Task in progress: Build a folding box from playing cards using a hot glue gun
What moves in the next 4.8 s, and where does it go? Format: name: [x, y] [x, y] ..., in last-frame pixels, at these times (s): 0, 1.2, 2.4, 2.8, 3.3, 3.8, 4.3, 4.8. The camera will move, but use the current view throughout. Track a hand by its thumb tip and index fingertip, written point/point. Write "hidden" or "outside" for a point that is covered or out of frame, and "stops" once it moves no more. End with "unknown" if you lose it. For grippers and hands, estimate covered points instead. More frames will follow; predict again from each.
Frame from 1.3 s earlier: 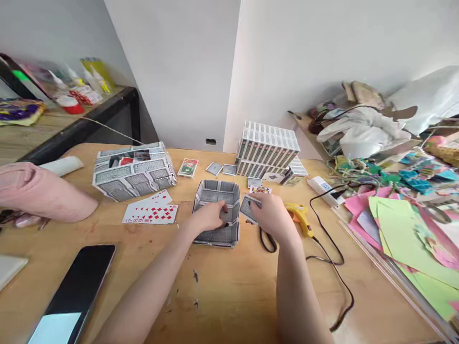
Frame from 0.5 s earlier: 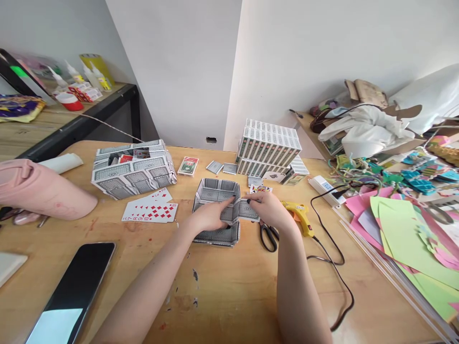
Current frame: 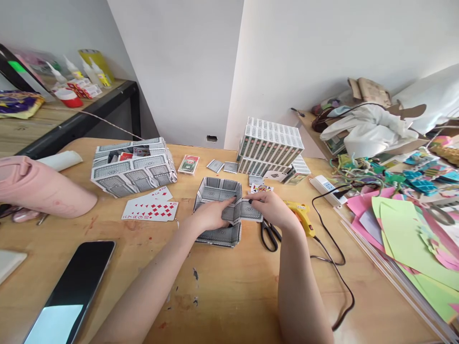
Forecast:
left hand: [229, 225]/[234, 197] [228, 231]/[235, 205] [229, 231]/[235, 205] [229, 231]/[234, 204] [231, 234]/[242, 208] [231, 232]/[245, 215] [236, 232]/[244, 210] [237, 233]/[245, 211]
right hand: [253, 205]/[239, 202] [248, 202]/[248, 204] [239, 199]/[250, 202] [249, 211]/[241, 208] [250, 213]/[246, 209] [252, 212]/[252, 212] [253, 212]/[250, 209] [254, 212]/[252, 215]

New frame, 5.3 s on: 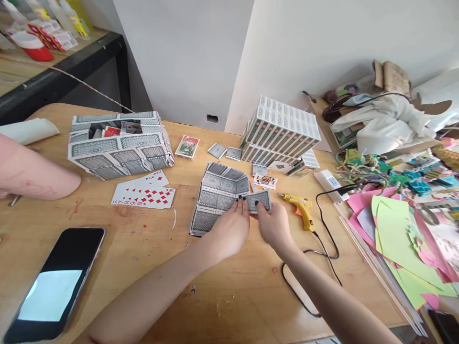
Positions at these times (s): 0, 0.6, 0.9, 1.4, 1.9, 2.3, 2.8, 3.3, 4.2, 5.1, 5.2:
right hand: [258, 204]/[257, 214] [259, 204]/[251, 212] [259, 203]/[250, 210] [260, 204]/[251, 205] [260, 205]/[253, 200] [258, 205]/[251, 203] [257, 206]/[251, 201] [258, 205]/[250, 202] [262, 204]/[254, 212] [259, 206]/[251, 220] [259, 206]/[251, 220]

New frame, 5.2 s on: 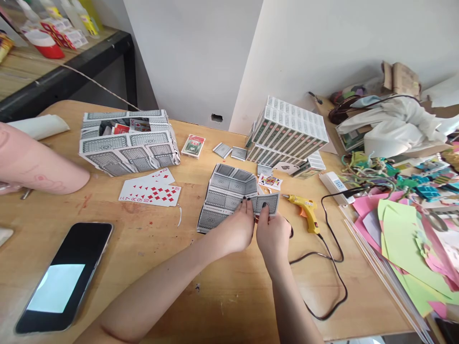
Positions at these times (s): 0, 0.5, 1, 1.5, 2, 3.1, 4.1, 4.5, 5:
shallow playing-card box: [228, 199] [229, 198] [228, 198] [228, 198] [228, 198] [227, 200] [235, 193] [246, 185] [244, 184]
gray-backed face card: [265, 204] [264, 203] [264, 202] [263, 202] [262, 202] [262, 204] [251, 193] [254, 185] [249, 182]
left hand: [247, 231]/[251, 204] [246, 228]/[251, 203] [248, 228]/[253, 202] [249, 229]/[253, 203] [250, 227]/[255, 202] [249, 201]/[249, 212] [250, 194]/[250, 185] [258, 176]/[257, 172] [246, 168]/[241, 171]
right hand: [266, 206]/[257, 220] [265, 206]/[258, 223] [265, 206]/[257, 223] [264, 205]/[256, 219] [264, 205]/[255, 217] [257, 204]/[255, 202] [264, 185]/[265, 192] [263, 172]/[274, 183] [263, 170]/[269, 181]

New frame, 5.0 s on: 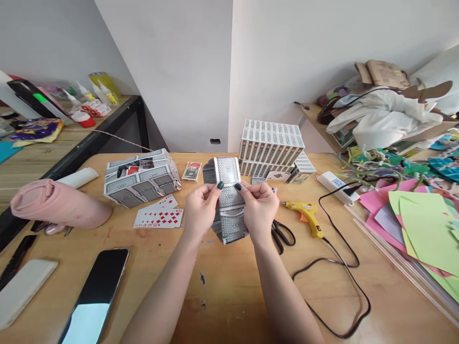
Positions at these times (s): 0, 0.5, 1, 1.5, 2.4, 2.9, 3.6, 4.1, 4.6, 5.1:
shallow playing-card box: [226, 199] [227, 199] [228, 200] [228, 199] [214, 209] [221, 197] [241, 187] [242, 189] stops
gray-backed face card: [230, 196] [232, 198] [232, 199] [233, 198] [212, 194] [209, 192] [206, 176] [199, 180] stops
left hand: [224, 185]/[225, 188] [227, 194]/[225, 198] [231, 204]/[229, 207] [230, 208]/[228, 212] [208, 195]/[207, 198] [207, 192]/[205, 191] [208, 190]/[217, 182] [213, 209]/[219, 188] [218, 208]/[218, 175] [209, 201]/[222, 187]
right hand: [239, 184]/[246, 193] [240, 185]/[247, 193] [243, 186]/[246, 194] [244, 186]/[246, 193] [222, 198]/[227, 201] [240, 193]/[235, 180] [259, 179]/[252, 176] [262, 181]/[255, 175] stops

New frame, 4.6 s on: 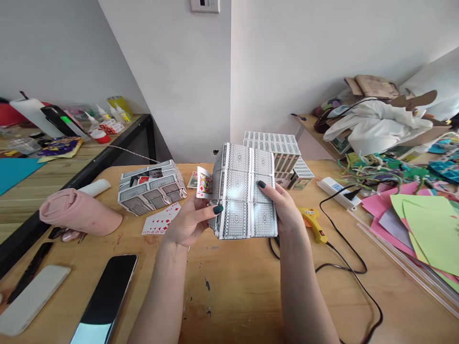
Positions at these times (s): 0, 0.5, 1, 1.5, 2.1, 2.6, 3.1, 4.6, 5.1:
shallow playing-card box: [244, 192] [245, 192] [245, 191] [227, 195] [222, 193] [219, 192] [226, 194] [226, 218] [222, 221]
gray-backed face card: [204, 183] [205, 182] [204, 182] [208, 183] [210, 177] [216, 181] [217, 182] [204, 201] [193, 211]
left hand: [221, 208]/[221, 180] [214, 201]/[225, 191] [217, 209]/[227, 198] [218, 201]/[215, 174] [220, 197]/[212, 174] [222, 199]/[215, 175] [224, 198]/[219, 176] [211, 220]/[214, 211] [205, 231]/[207, 219]
right hand: [260, 184]/[257, 180] [261, 182]/[257, 180] [262, 181]/[257, 177] [249, 188]/[247, 181] [236, 205]/[232, 205] [230, 207]/[229, 212] [228, 208]/[231, 214] [291, 199]/[290, 203] [306, 221]/[321, 221]

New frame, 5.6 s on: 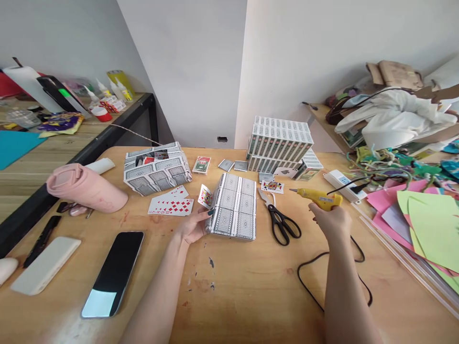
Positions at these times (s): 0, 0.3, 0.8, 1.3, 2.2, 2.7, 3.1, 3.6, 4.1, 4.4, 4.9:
yellow hot glue gun: [321, 199] [264, 200] [238, 199] [237, 198] [233, 204] [231, 205] [232, 207] [231, 209] [231, 208] [234, 201] [232, 196]
right hand: [309, 204]/[314, 211] [264, 207]/[269, 204] [246, 206]/[249, 198] [250, 206]/[250, 200] [252, 211]/[250, 208] [253, 212]/[249, 211] [251, 214]/[250, 213] [249, 215]/[248, 213] [252, 215]/[249, 214] [245, 209]/[249, 204] [251, 202]/[250, 198]

